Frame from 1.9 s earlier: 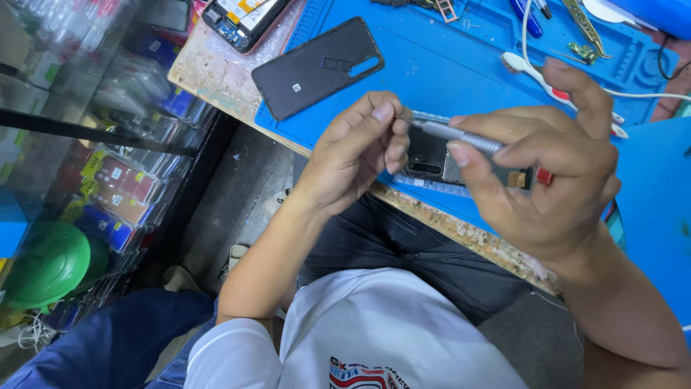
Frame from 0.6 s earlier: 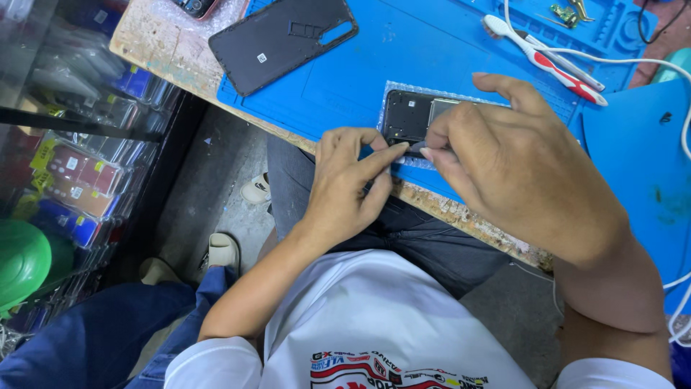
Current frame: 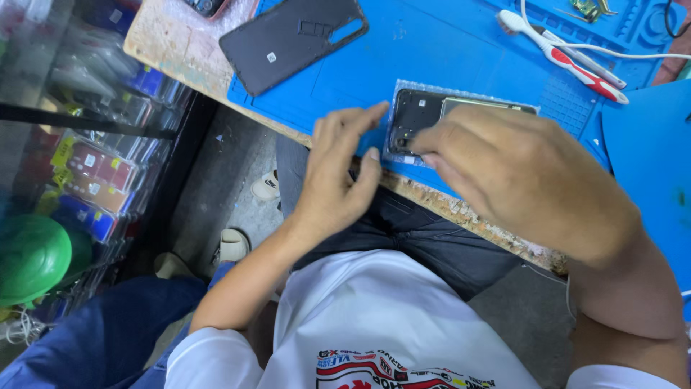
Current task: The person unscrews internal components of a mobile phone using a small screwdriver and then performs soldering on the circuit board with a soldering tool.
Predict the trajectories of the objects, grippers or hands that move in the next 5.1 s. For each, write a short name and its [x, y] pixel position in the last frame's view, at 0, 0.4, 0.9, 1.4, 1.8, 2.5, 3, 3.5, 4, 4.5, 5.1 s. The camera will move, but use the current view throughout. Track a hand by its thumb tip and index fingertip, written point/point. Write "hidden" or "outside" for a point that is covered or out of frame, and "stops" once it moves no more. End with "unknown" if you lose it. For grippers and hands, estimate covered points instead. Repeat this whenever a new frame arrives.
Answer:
small silver screwdriver with red cap: hidden hidden hidden hidden hidden [451, 145] [436, 142] [411, 145] hidden hidden hidden
opened black phone with silver battery: [448, 121] [448, 121] [448, 121] [448, 121] [448, 121] [448, 121] [448, 121] [419, 124] [448, 125] [465, 133] [462, 137]
left hand: [371, 155]/[381, 104] [448, 24]/[462, 3] [487, 11]/outside outside [391, 57]/[391, 66] [339, 99]/[349, 111] [354, 148]/[356, 145] [367, 177]/[384, 147] [391, 176]/[389, 97] [398, 176]/[408, 87] [395, 177]/[406, 86]
right hand: [430, 167]/[422, 138] [455, 192]/[429, 142] [453, 187]/[424, 145] [459, 181]/[457, 162] [445, 192]/[452, 177] [435, 163]/[490, 165] [439, 161]/[482, 127] [400, 156]/[411, 128] [392, 167]/[398, 141] [406, 166]/[416, 127] [394, 164]/[406, 137]

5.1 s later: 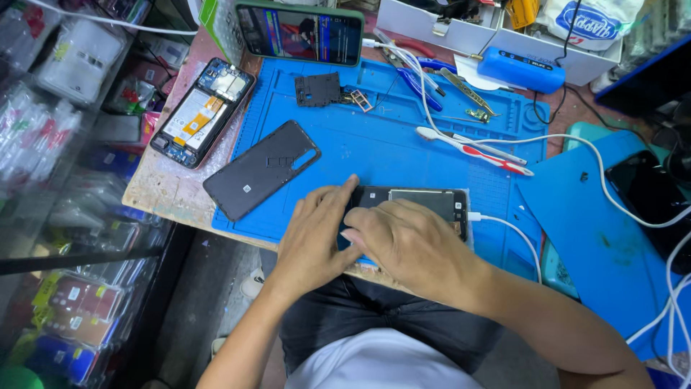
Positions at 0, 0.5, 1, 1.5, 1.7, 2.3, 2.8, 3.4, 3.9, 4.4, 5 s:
small silver screwdriver with red cap: hidden hidden [484, 128] [497, 126] [497, 122] [493, 113] [484, 102] [491, 101] [525, 109] [506, 114] [484, 131]
copper SIM tray: [361, 100] [361, 100] hidden hidden hidden [362, 102] hidden hidden hidden [361, 118] [361, 118]
left hand: [359, 251]/[351, 178] [357, 249]/[353, 177] [398, 111]/[399, 111] [385, 123]/[382, 122] [380, 120]/[376, 115] [348, 120]/[355, 101] [354, 121]/[355, 110] [366, 138]/[385, 109] [375, 140]/[402, 110] [286, 221]/[265, 177] [355, 254]/[345, 199]
right hand: [352, 243]/[356, 221] [355, 256]/[354, 228] [466, 130]/[490, 112] [479, 128]/[497, 111] [480, 129]/[501, 110] [476, 136]/[497, 120] [472, 126]/[494, 116] [479, 129]/[499, 116] [523, 123]/[531, 113] [503, 130]/[506, 115] [476, 143]/[479, 137]

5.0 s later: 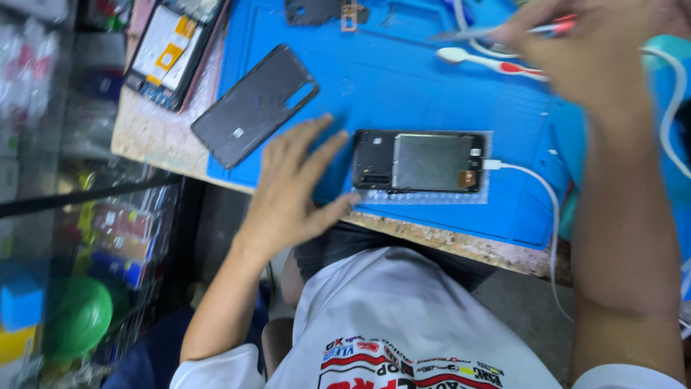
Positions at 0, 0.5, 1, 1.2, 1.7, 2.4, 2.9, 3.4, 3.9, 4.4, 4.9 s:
small silver screwdriver with red cap: [518, 31] [445, 90] stops
opened black phone with silver battery: [419, 162] [422, 160] [430, 163] [439, 150] [432, 161] [451, 157] [433, 151] [419, 113] [421, 148] [423, 147] [421, 155]
blue soldering tool with metal tip: hidden hidden hidden [644, 25] [555, 229] [529, 200] [505, 172] [581, 209] [556, 206] [524, 205] [513, 194]
white charging cable: [551, 191] [551, 191] [551, 191] [551, 191] [551, 191] [597, 115] [580, 99] [545, 102] [553, 59] [562, 70] [558, 70]
left hand: [348, 194]/[333, 132] [379, 201]/[351, 119] [406, 186]/[389, 116] [425, 181]/[418, 119] [419, 190]/[410, 135] [444, 155]/[452, 147] [427, 155]/[439, 135] [411, 100]/[428, 89] [418, 139]/[427, 126] [420, 145]/[431, 121] [420, 152]/[435, 121]

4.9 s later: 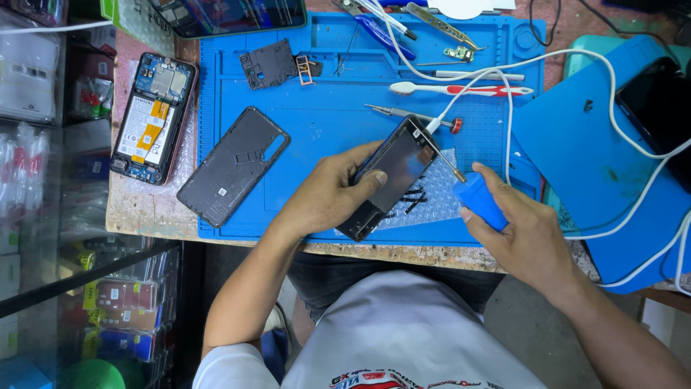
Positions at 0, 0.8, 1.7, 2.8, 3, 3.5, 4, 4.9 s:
opened black phone with silver battery: [389, 177] [389, 177] [389, 176] [396, 164] [397, 166] [399, 162] [398, 164] [396, 170]
blue soldering tool with metal tip: [480, 202] [473, 205] [470, 210] [469, 223] [473, 223] [473, 219] [467, 224] [466, 216]
white charging cable: [502, 75] [485, 80] [494, 83] [465, 80] [466, 79] [471, 78] [469, 81] [468, 83]
left hand: [384, 177]/[395, 144] [383, 180]/[392, 143] [383, 175]/[391, 143] [387, 178]/[393, 159] [389, 177]/[396, 157] [389, 172]/[396, 151] [391, 172]/[396, 156] [393, 173]/[385, 174]
right hand: [465, 217]/[479, 166] [457, 219]/[468, 169] [454, 223]/[466, 172] [459, 234]/[465, 185] [462, 234]/[469, 183] [463, 230]/[468, 181] [458, 236]/[461, 185] [455, 227]/[461, 179]

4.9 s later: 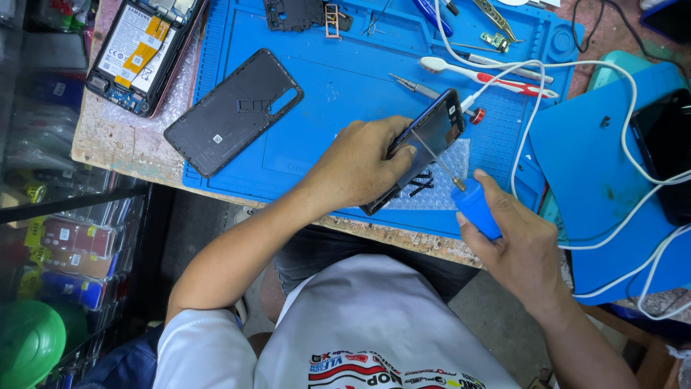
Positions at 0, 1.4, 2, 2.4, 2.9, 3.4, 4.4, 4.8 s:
opened black phone with silver battery: [416, 149] [418, 147] [417, 145] [420, 144] [419, 146] [413, 148] [392, 153] [392, 153]
blue soldering tool with metal tip: [476, 210] [482, 206] [495, 196] [495, 197] [496, 193] [511, 211] [413, 289] [447, 291]
left hand: [413, 152]/[402, 152] [411, 151]/[412, 145] [412, 150]/[416, 136] [413, 151]/[416, 138] [413, 150]/[416, 138] [406, 148]/[401, 128] [347, 225]/[353, 221] [265, 183]/[270, 201]
right hand: [461, 218]/[480, 171] [468, 212]/[488, 164] [479, 203]/[503, 155] [478, 203]/[502, 155] [478, 201]/[503, 152] [488, 220]/[518, 173] [403, 308]/[409, 252] [433, 299]/[451, 254]

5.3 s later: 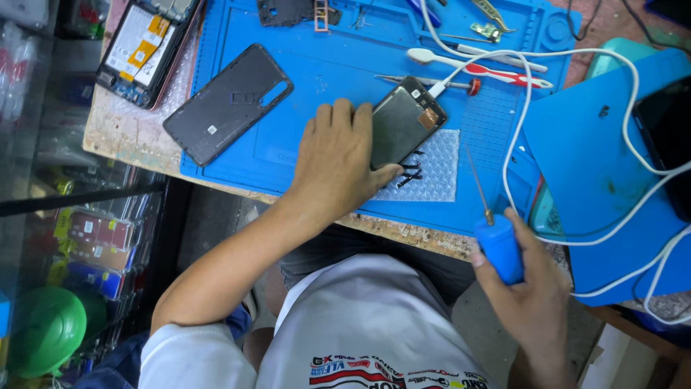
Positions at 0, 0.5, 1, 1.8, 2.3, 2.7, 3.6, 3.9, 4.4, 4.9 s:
opened black phone with silver battery: [389, 134] [402, 123] [378, 133] [367, 121] stops
blue soldering tool with metal tip: [500, 249] [544, 161] [488, 210] [426, 203] [415, 209] [415, 208] [418, 206] [421, 204] [417, 208] [417, 208]
white charging cable: [525, 59] [548, 62] [516, 64] [492, 43] [494, 43] [492, 45] [486, 47] [491, 47] stops
left hand: [394, 174]/[365, 113] [386, 145]/[389, 111] [361, 154]/[364, 129] [349, 144]/[349, 107] [348, 155]/[352, 108] [349, 156]/[352, 106] [349, 158]/[352, 108] stops
right hand: [476, 256]/[512, 214] [517, 170]/[562, 121] [472, 220]/[500, 173] [417, 216]/[430, 163] [408, 222]/[414, 167] [405, 220]/[413, 167] [408, 219]/[419, 166] stops

